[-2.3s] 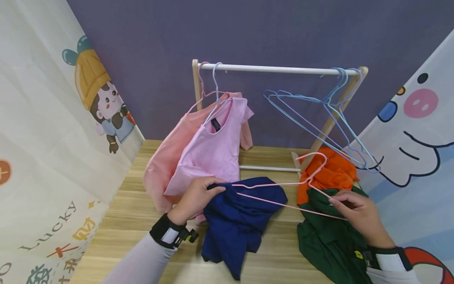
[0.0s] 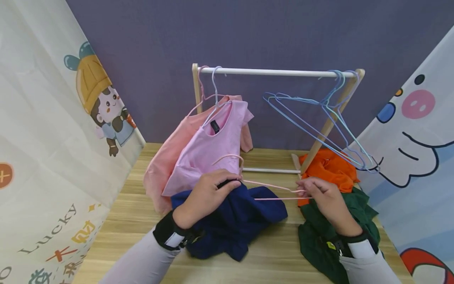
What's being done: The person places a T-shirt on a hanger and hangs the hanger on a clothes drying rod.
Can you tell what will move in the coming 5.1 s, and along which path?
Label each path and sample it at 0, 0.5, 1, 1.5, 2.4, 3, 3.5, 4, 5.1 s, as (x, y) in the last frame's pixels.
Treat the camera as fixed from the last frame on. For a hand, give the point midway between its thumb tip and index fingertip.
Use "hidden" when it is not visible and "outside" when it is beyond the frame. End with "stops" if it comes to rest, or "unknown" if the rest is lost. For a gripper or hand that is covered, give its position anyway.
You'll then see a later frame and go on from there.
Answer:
navy blue T-shirt: (231, 221) (231, 220) (226, 222) (228, 219) (241, 210) (242, 215) (243, 220) stops
pink wire hanger: (243, 187) (244, 185) (244, 187) (235, 180) (233, 180) (241, 199) (246, 192) stops
left hand: (244, 184) (243, 184) (242, 186) (234, 180) (233, 188) (242, 207) (248, 199) (243, 196) (244, 198)
right hand: (305, 185) (273, 191) (243, 215) (258, 193) (302, 171) (302, 172) (276, 188) (272, 192) (278, 191)

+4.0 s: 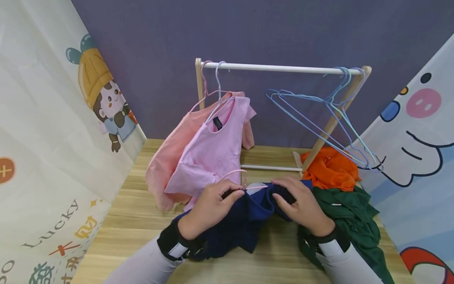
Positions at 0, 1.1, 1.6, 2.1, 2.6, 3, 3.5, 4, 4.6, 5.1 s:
navy blue T-shirt: (245, 219) (243, 220) (243, 220) (245, 210) (247, 206) (248, 211) (247, 209) (249, 207) (251, 206) (247, 211)
pink wire hanger: (246, 187) (247, 188) (246, 187) (263, 167) (274, 164) (264, 169) (261, 168) (254, 161) (255, 162) (262, 168)
left hand: (246, 194) (247, 196) (246, 194) (232, 182) (220, 183) (228, 189) (223, 186) (215, 180) (217, 182) (223, 186)
right hand: (275, 190) (281, 189) (279, 193) (299, 181) (308, 182) (301, 186) (310, 182) (323, 181) (335, 172) (309, 187)

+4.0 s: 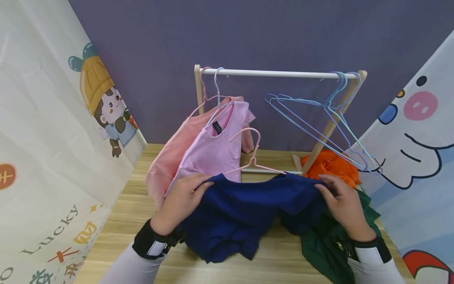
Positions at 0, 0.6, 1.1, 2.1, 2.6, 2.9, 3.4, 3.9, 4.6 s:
navy blue T-shirt: (248, 211) (250, 210) (247, 214) (278, 196) (319, 178) (311, 177) (278, 185) (269, 186) hidden
pink wire hanger: (253, 164) (254, 166) (261, 171) (319, 142) (367, 118) (344, 126) (291, 139) (276, 120) hidden
lilac pink T-shirt: (214, 149) (214, 149) (214, 149) (216, 145) (215, 162) (216, 162) (216, 162) (216, 162) (211, 165)
left hand: (215, 183) (216, 186) (222, 189) (205, 159) (199, 150) stops
right hand: (322, 184) (333, 175) (308, 189) (371, 179) (406, 179) (370, 185) (310, 194) (290, 178) unknown

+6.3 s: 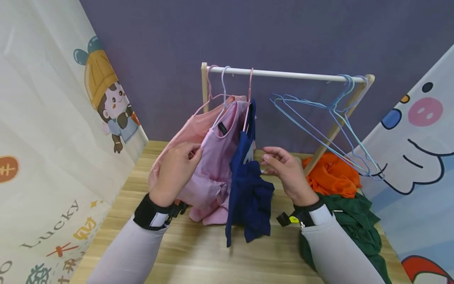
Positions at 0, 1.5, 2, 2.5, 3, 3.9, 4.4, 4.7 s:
dark green T-shirt: (348, 233) (335, 236) (321, 237) (303, 236) (288, 233) (272, 226) stops
orange T-shirt: (333, 176) (333, 176) (333, 180) (334, 185) (336, 192) (338, 202) (332, 201) (332, 201)
right hand: (268, 154) (344, 227) (330, 232) (310, 233) (289, 226) (273, 219) (307, 159) (332, 125)

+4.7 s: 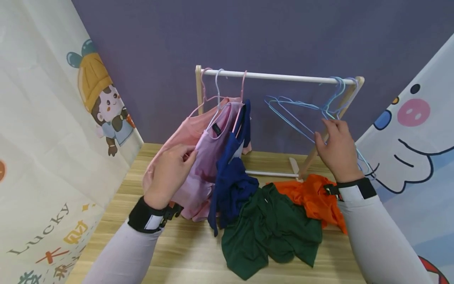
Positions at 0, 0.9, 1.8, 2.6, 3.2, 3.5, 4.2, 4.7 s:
blue wire hanger: (319, 123) (317, 122) (318, 116) (309, 184) (300, 200) (301, 201) stops
left hand: (197, 151) (197, 151) (197, 151) (196, 150) (195, 150) (204, 151) (273, 233) (275, 237)
right hand: (324, 126) (333, 123) (335, 117) (326, 191) (313, 210) (314, 210) (315, 212) (315, 214)

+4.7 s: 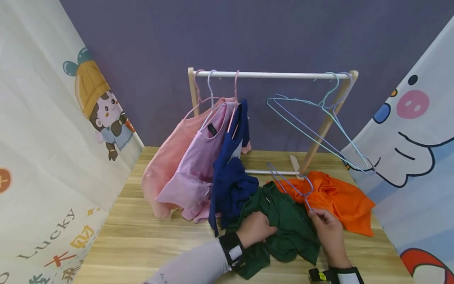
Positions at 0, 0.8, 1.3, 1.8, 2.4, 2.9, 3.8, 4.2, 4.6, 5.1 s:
dark green T-shirt: (277, 222) (278, 225) (271, 226) (246, 215) (250, 238) (248, 238) (243, 237) stops
blue wire hanger: (301, 201) (301, 202) (305, 203) (306, 202) (300, 207) (304, 210) (307, 221) (302, 217) (300, 209) (302, 207)
left hand: (275, 235) (279, 211) (270, 186) (264, 166) (231, 226) (221, 220) (217, 205) (217, 207) (218, 204) (214, 201)
right hand: (314, 212) (316, 213) (321, 211) (319, 212) (315, 214) (324, 218) (331, 223) (324, 219) (321, 210) (321, 208)

